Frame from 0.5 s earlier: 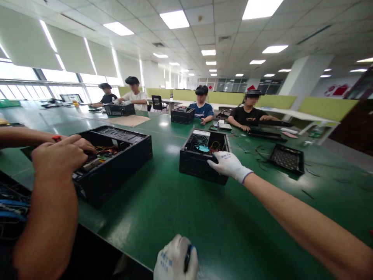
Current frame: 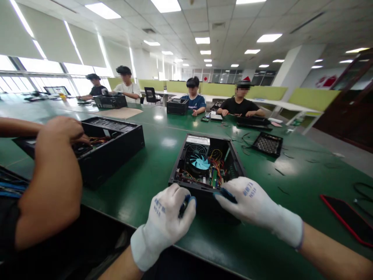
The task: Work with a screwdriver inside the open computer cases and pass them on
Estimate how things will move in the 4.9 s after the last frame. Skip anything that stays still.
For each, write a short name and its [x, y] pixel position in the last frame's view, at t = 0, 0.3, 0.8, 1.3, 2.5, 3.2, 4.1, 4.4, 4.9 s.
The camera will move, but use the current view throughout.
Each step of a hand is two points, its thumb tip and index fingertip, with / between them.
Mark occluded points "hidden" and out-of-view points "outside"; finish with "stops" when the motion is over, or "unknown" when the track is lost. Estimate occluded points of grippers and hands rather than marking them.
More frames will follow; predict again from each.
black computer case with green motherboard: [207, 173] [215, 185] [222, 213] [229, 223] [228, 225] stops
cooler fan with light blue blades: [200, 164] [200, 164] [200, 164] [207, 194] [227, 181] [238, 182] [243, 182] [243, 184] [244, 185]
left hand: [191, 199]/[189, 201] [209, 200]/[202, 204] [218, 251]/[211, 255] [218, 252]/[213, 260] [220, 255]/[213, 261] [206, 204]/[207, 192] [207, 205]/[208, 196] [206, 205]/[208, 195] [205, 202]/[206, 194]
right hand: [216, 196]/[227, 198] [231, 225]/[242, 226] outside [212, 208]/[214, 205] [227, 194]/[230, 186] [227, 184]/[232, 179] stops

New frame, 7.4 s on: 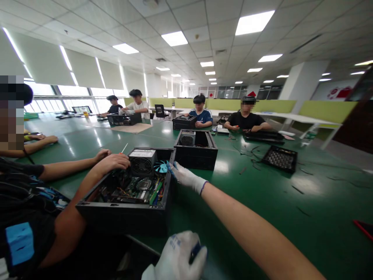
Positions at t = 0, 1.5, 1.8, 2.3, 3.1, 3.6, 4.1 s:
black computer case with dark motherboard: [196, 149] [220, 192] [234, 218] [236, 237] [239, 238] [241, 240] [250, 247]
dark round cooler fan: hidden [222, 211] [222, 211] [222, 211] [234, 193] [235, 190] [248, 193]
left hand: [194, 233]/[192, 234] [211, 223]/[204, 226] [225, 255]/[216, 258] outside outside [230, 279]/outside [221, 236]/[223, 222]

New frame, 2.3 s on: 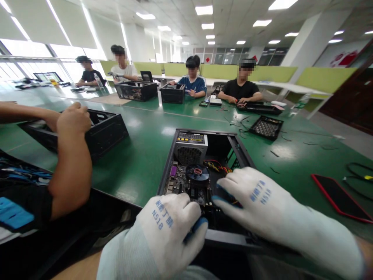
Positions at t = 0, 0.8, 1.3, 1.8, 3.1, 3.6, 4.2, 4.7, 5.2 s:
black computer case with dark motherboard: [210, 191] [211, 191] [214, 192] [222, 197] stops
dark round cooler fan: [198, 173] [215, 156] [217, 154] [227, 155] [230, 158] stops
left hand: [202, 221]/[193, 225] [203, 221]/[192, 225] [200, 220]/[192, 224] [198, 191]/[201, 180] [190, 178]/[197, 170] [191, 179]/[199, 169] [192, 179]/[197, 170] [191, 180]/[195, 172] [191, 182]/[194, 173]
right hand: [217, 202]/[222, 194] [219, 171]/[220, 171] [213, 161]/[218, 158] [218, 157]/[219, 155] [220, 160]/[220, 157] [220, 160]/[221, 159] stops

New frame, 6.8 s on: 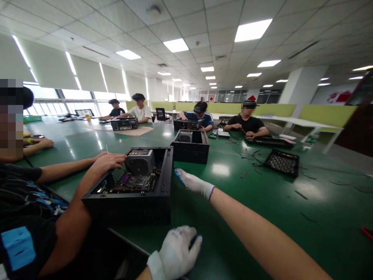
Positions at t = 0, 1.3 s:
right hand: [176, 177]/[177, 172] [192, 155]/[197, 152]

